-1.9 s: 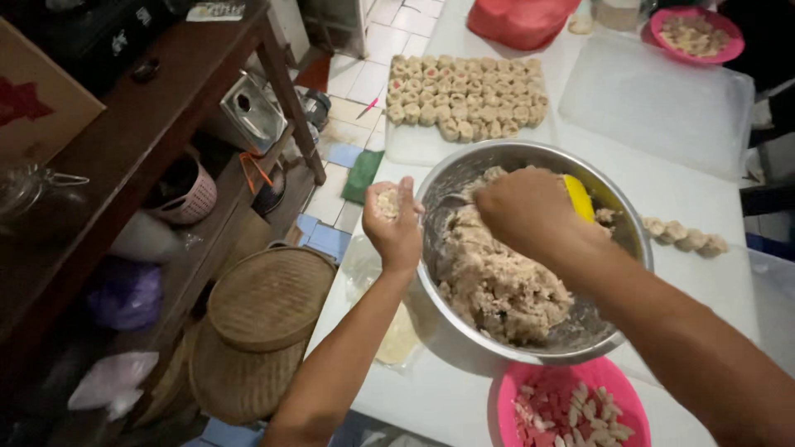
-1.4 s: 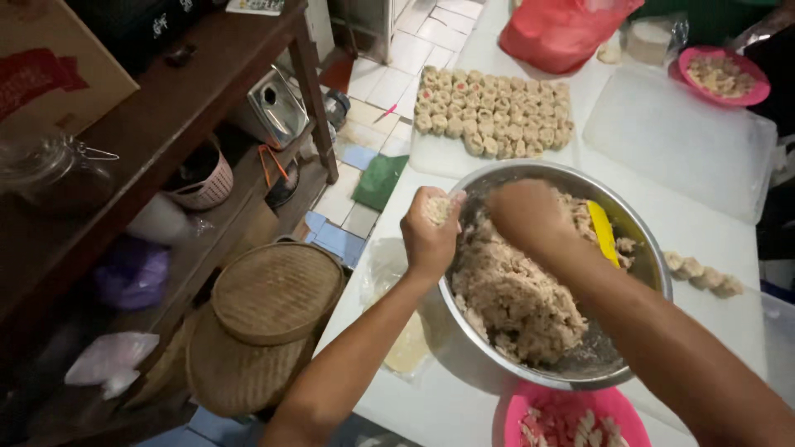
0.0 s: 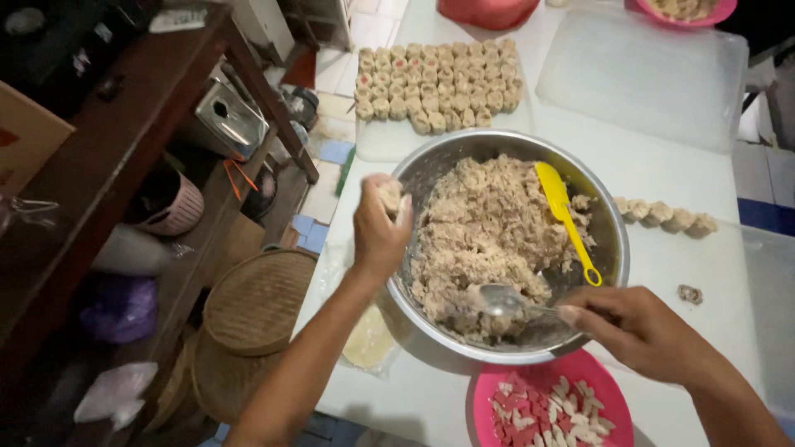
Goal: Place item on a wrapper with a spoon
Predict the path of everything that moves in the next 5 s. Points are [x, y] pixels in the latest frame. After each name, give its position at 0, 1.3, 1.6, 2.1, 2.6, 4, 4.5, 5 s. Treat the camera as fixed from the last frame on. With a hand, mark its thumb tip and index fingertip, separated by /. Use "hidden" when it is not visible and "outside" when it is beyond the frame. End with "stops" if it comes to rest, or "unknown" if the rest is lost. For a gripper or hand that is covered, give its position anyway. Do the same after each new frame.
metal spoon: [528, 307] [518, 304] [541, 287] [499, 312] stops
filled dumpling: [389, 196] [473, 300] [462, 278] [474, 285] [727, 265] [722, 264] [525, 371] [496, 384]
left hand: [415, 200]/[390, 185] [480, 295]/[486, 295] [461, 295]/[475, 271] [492, 308]/[481, 263] [469, 288]/[445, 227] [475, 284]/[455, 251] [525, 406]/[546, 348] [502, 405]/[494, 360]
right hand: [561, 323]/[563, 342] [554, 318]/[560, 315] [575, 307]/[580, 304] [515, 309]/[522, 276] [697, 270]/[725, 238] [721, 272]/[735, 252] [535, 388]/[547, 356] [515, 374]/[515, 365]

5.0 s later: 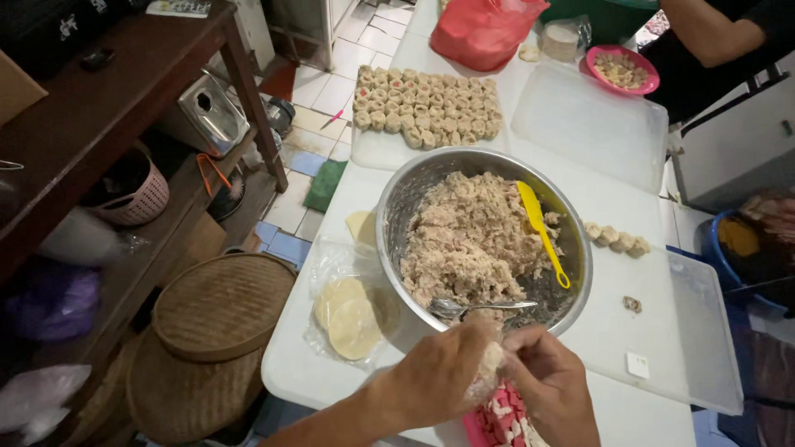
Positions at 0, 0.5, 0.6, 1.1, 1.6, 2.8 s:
metal spoon: [478, 307] [484, 306] [486, 307] [485, 297] [520, 298] hidden
filled dumpling: [491, 360] [426, 329] [435, 322] [433, 330] [446, 311] [496, 296]
left hand: [496, 379]/[492, 337] [455, 338]/[433, 309] [452, 348]/[434, 307] [455, 340]/[445, 312] [443, 324]/[449, 303] [507, 326]/[487, 252]
right hand: [507, 352]/[506, 345] [514, 308]/[505, 302] [531, 306]/[531, 304] [508, 310]/[513, 327] [533, 327]/[534, 317] [503, 319]/[503, 289]

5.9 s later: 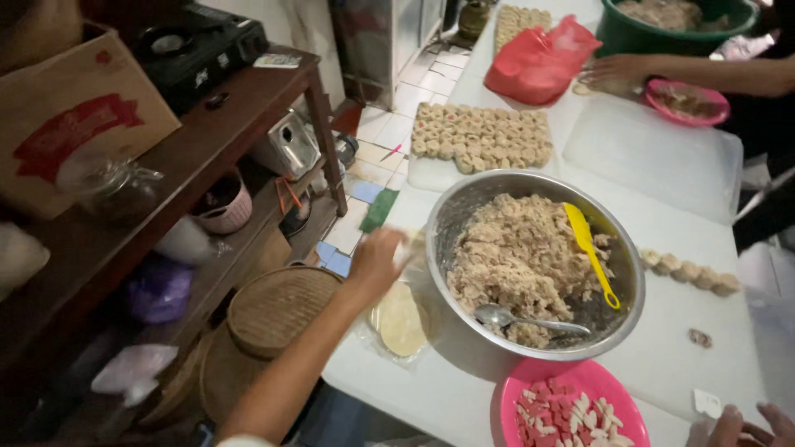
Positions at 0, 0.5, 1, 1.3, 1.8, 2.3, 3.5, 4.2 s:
metal spoon: [528, 322] [528, 322] [528, 322] [528, 322] [528, 322] [519, 320] [510, 332] [558, 309]
round dumpling wrapper: [402, 318] [408, 312] [491, 364] [507, 364] [629, 351] [445, 282] [443, 221] [455, 224]
left hand: [417, 259]/[408, 241] [408, 317]/[411, 318] [467, 363]/[468, 355] [493, 369]/[491, 372] [403, 328]/[407, 307] [444, 296]/[439, 280] [428, 215]/[435, 205] [435, 219]/[452, 212]
right hand: [737, 408]/[768, 409] [746, 417]/[765, 410] [513, 381]/[503, 372] [513, 375]/[514, 377] [672, 375]/[648, 373] [562, 319]/[563, 322] [525, 334]/[512, 338] [581, 318]/[561, 330]

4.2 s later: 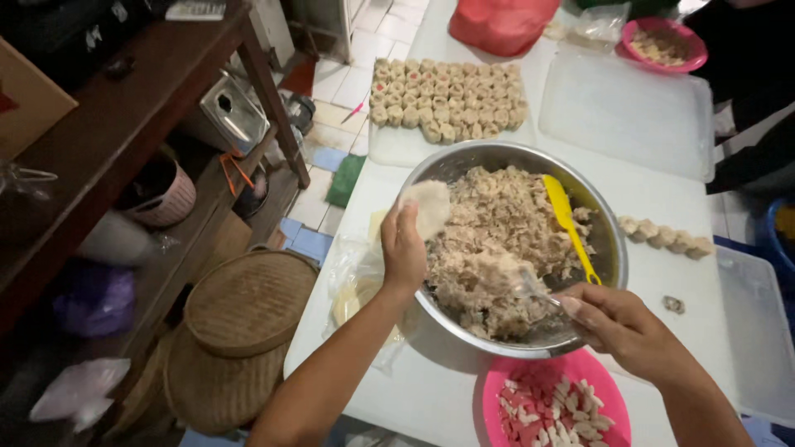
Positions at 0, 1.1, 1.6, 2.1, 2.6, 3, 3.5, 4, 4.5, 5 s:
metal spoon: [543, 296] [579, 277] [561, 271] [524, 270] [564, 305] [526, 314] [588, 275] [528, 302] [531, 306] [567, 289]
round dumpling wrapper: [425, 209] [484, 270] [482, 282] [501, 312] [481, 293] [489, 289] [470, 290] [490, 287] [491, 298] [486, 284]
left hand: [401, 204]/[420, 194] [500, 296]/[462, 242] [516, 287]/[471, 240] [527, 340]/[510, 302] [507, 321]/[495, 272] [474, 291]/[491, 285] [491, 300]/[475, 259] [498, 290]/[497, 282] [509, 304]/[522, 285] [509, 310]/[489, 264]
right hand: [568, 306]/[547, 319] [600, 298]/[600, 303] [579, 291]/[578, 297] [530, 316]/[525, 310] [589, 318]/[600, 322] [540, 333]/[570, 346] [614, 298]/[599, 304] [558, 325]/[563, 321] [554, 322]/[575, 336] [590, 311]/[603, 311]

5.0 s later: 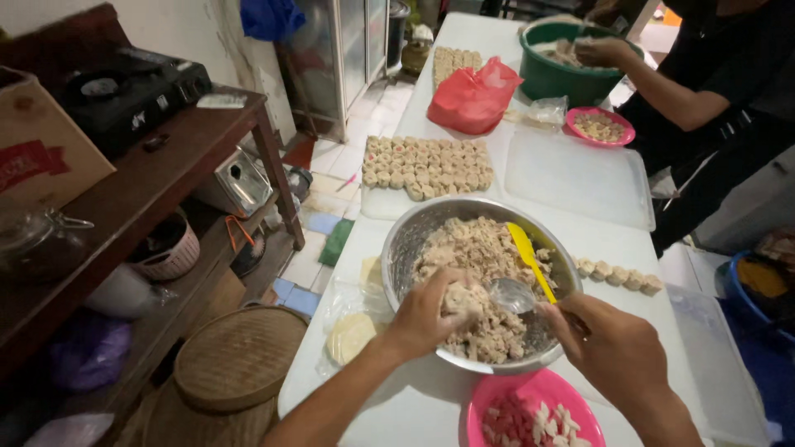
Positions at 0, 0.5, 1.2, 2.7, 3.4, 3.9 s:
metal spoon: [529, 302] [498, 320] [510, 304] [499, 318] [481, 321] [513, 297]
round dumpling wrapper: [462, 300] [461, 304] [460, 304] [458, 308] [453, 314] [442, 300]
left hand: [483, 321]/[465, 284] [484, 307]/[475, 297] [478, 312]/[470, 300] [484, 315]/[478, 294] [462, 301]/[466, 298] [465, 318]/[446, 285]
right hand: [547, 315]/[557, 316] [522, 328]/[530, 337] [524, 312]/[552, 324] [511, 327]/[536, 335] [497, 329]/[511, 337] [525, 306]/[543, 313]

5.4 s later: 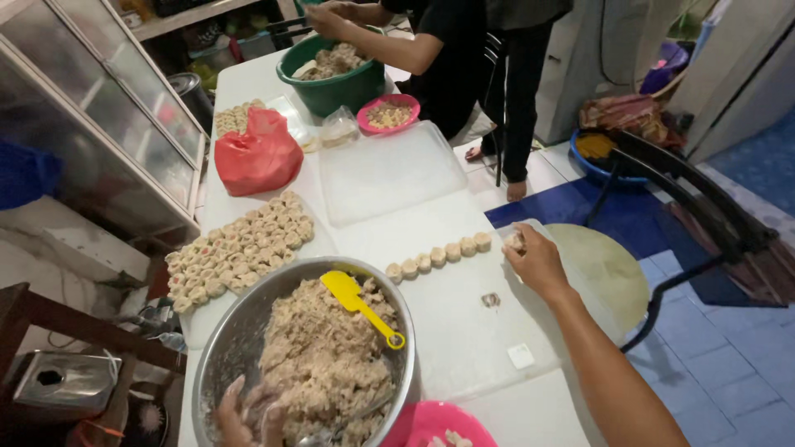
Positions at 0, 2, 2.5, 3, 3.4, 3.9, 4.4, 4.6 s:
metal spoon: [345, 423] [345, 423] [345, 423] [345, 423] [345, 423] [345, 423] [328, 434] [331, 430]
round dumpling wrapper: [513, 241] [486, 237] stops
round dumpling wrapper: outside outside outside outside outside outside [215, 380] [216, 381]
left hand: [272, 399]/[242, 382] [277, 387]/[241, 373] [272, 393]/[239, 378] outside outside outside [187, 391]/[205, 370] [186, 397]/[200, 373]

